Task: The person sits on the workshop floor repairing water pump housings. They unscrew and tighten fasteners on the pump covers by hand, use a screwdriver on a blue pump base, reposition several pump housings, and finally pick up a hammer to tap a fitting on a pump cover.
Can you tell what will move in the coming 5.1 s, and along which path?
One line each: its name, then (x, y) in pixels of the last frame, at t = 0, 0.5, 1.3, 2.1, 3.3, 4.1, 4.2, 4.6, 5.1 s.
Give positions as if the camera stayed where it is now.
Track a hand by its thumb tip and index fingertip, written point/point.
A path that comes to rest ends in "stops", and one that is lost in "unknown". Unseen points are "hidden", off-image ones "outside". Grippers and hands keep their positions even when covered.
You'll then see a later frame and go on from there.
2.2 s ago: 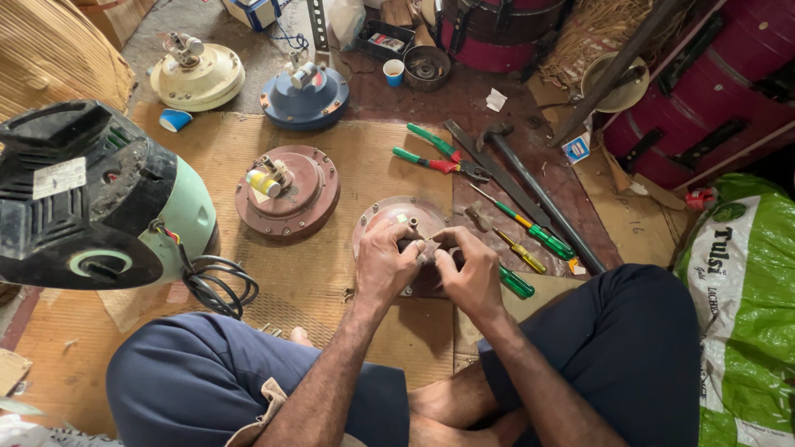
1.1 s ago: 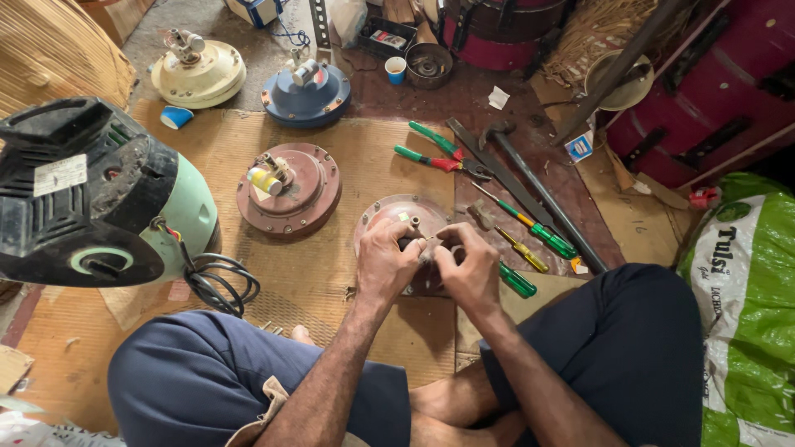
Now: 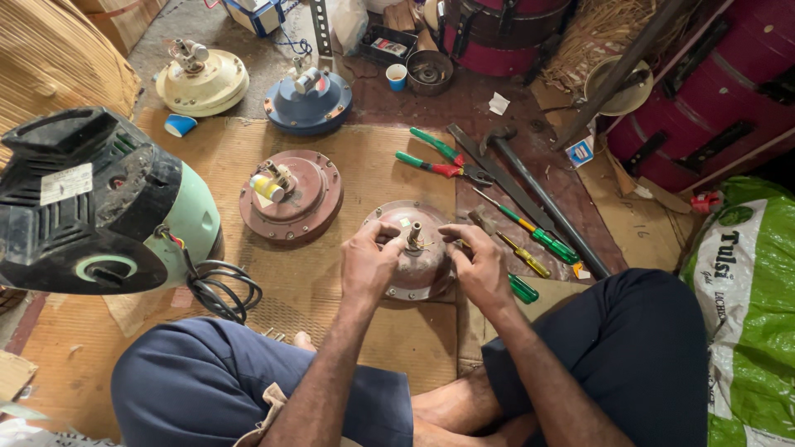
left hand: (401, 239)/(396, 231) (411, 245)/(402, 230) (406, 251)/(404, 238) (405, 257)/(403, 249) (407, 247)/(402, 248) (408, 248)/(408, 248) (408, 249)/(408, 249) (407, 246)/(403, 249) (407, 244)/(401, 245)
right hand: (451, 246)/(445, 230) (448, 247)/(444, 231) (438, 255)/(428, 243) (420, 257)/(424, 248) (423, 257)/(424, 247) (420, 257)/(414, 259) (421, 258)/(414, 261) (426, 254)/(424, 247) (465, 240)/(459, 238)

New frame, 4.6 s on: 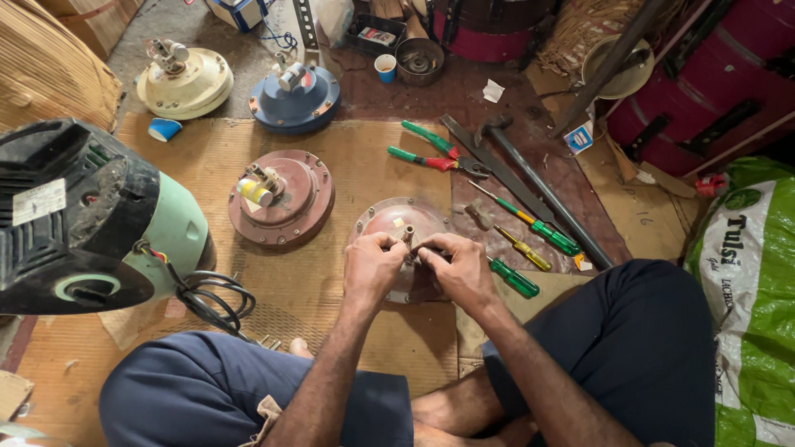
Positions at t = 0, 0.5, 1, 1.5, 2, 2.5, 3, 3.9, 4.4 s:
faded pink round motor housing: (405, 243) (409, 246) (406, 247) (397, 249) (398, 256) (407, 269) (407, 280) stops
left hand: (402, 244)/(399, 247) (402, 242)/(397, 243) (363, 228)/(357, 224) (365, 242)/(365, 225) (381, 251)/(375, 240) (387, 269)/(391, 254) (385, 288)/(391, 269) stops
right hand: (422, 252)/(420, 245) (462, 236)/(456, 234) (470, 246)/(466, 251) (438, 246)/(441, 243) (436, 266)/(444, 258) (437, 287)/(447, 225) (427, 264)/(439, 233) (427, 247)/(432, 234) (428, 300)/(431, 228)

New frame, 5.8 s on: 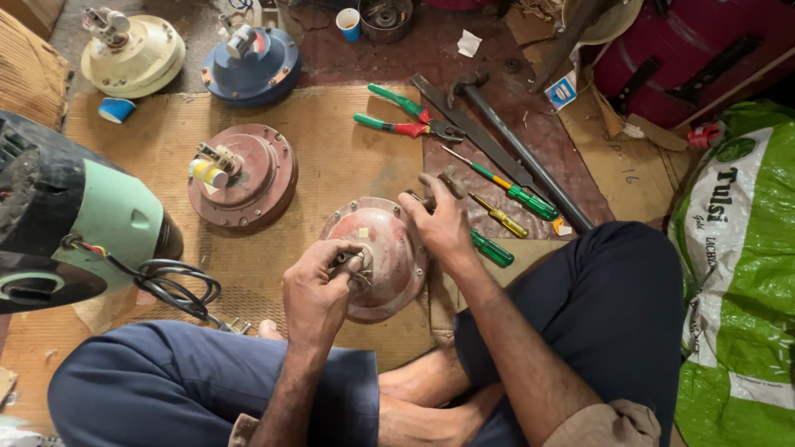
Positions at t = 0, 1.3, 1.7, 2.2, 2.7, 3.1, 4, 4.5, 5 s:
faded pink round motor housing: (374, 257) (374, 258) (374, 258) (374, 257) (375, 258) (375, 257) (374, 260) (375, 259) (378, 242)
left hand: (352, 262)/(355, 244) (353, 259)/(355, 242) (354, 257)/(354, 242) (355, 256)/(355, 242) (356, 255)/(354, 241) (354, 255)/(354, 242) (358, 266)/(359, 250) (346, 257)/(345, 237) (344, 237)/(343, 211)
right hand: (400, 205)/(423, 176) (406, 271)/(410, 190) (402, 232)/(421, 172) (399, 242)/(425, 166) (400, 243)/(426, 164) (398, 250)/(415, 167) (423, 254)/(418, 186) (411, 222)/(410, 233) (422, 262)/(427, 265)

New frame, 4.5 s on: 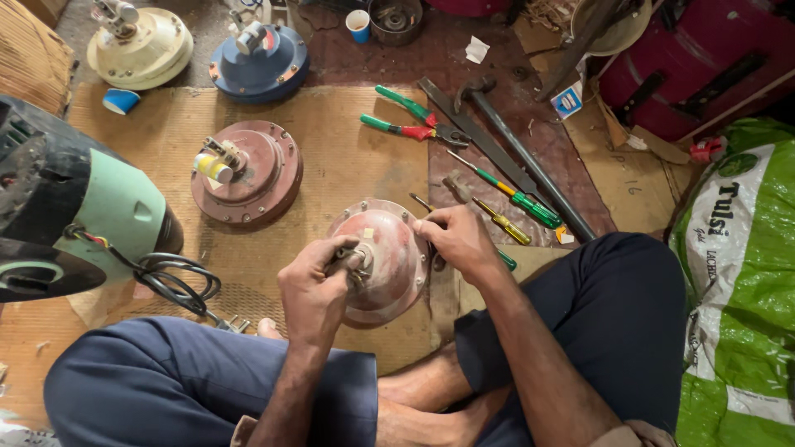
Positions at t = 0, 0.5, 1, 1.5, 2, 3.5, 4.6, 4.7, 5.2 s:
faded pink round motor housing: (378, 261) (382, 243) (376, 237) (375, 237) (374, 236) (384, 233) stops
left hand: (349, 258)/(350, 237) (348, 237)/(348, 211) (344, 221)/(342, 200) (341, 223)/(338, 206) (340, 232)/(336, 216) (361, 228)/(360, 211) stops
right hand: (415, 224)/(414, 236) (425, 265)/(429, 269) (420, 252)/(422, 258) (417, 250)/(421, 251) (416, 249)/(419, 245) (409, 244)/(427, 224) (434, 210)/(429, 236) (431, 212)/(429, 236) (395, 271)/(445, 193)

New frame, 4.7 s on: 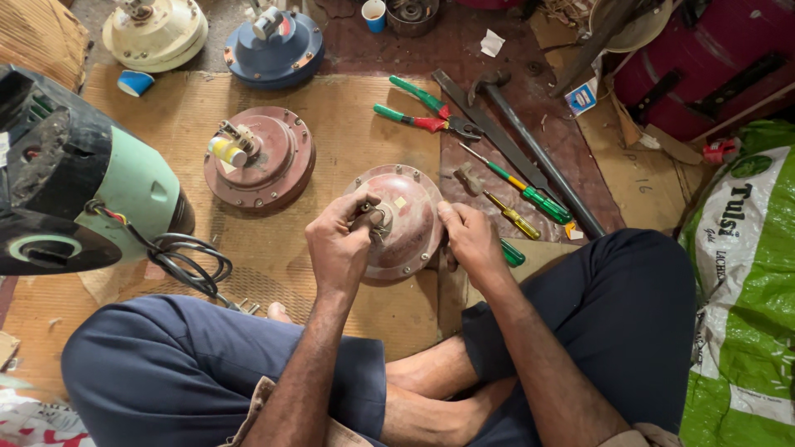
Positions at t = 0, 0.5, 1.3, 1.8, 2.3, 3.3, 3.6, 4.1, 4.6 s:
faded pink round motor housing: (394, 222) (396, 220) (394, 216) (394, 215) (399, 214) (360, 183) (375, 184) (380, 193) (380, 197)
left hand: (374, 215)/(372, 196) (376, 214)/(374, 194) (385, 211)/(381, 193) (384, 213)/(385, 191) (395, 204)/(395, 185) (357, 160)/(362, 140) (371, 159)/(368, 139) (373, 168)/(373, 150) (370, 172)/(373, 152)
right hand: (442, 203)/(438, 228) (404, 261)/(456, 185) (450, 199)/(447, 189) (441, 217)/(441, 205) (437, 222)/(437, 214) (446, 258)/(439, 261) (503, 200)/(491, 207) (478, 210)/(468, 220) (499, 195)/(493, 203)

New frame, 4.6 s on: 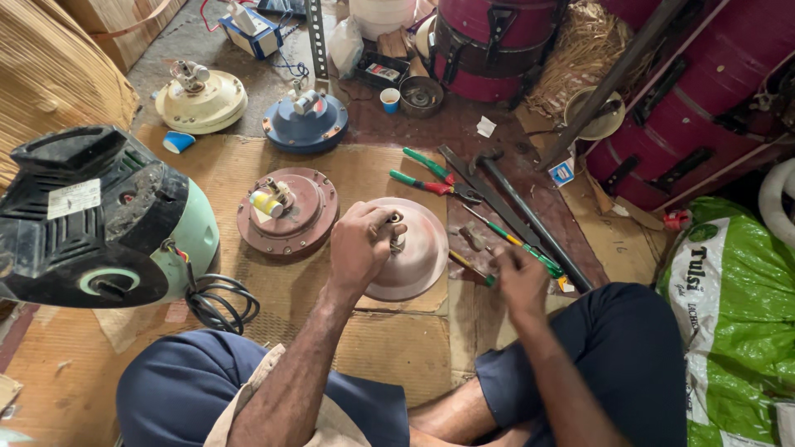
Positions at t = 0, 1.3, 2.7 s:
faded pink round motor housing: (400, 248) (393, 249) (384, 244)
claw hammer with long dark handle: (532, 219) (538, 213) (439, 268)
left hand: (393, 226)/(395, 210) (388, 232)/(389, 217) (385, 251)/(375, 220)
right hand: (499, 252)/(493, 259) (525, 194)/(533, 181) (451, 304)/(445, 259)

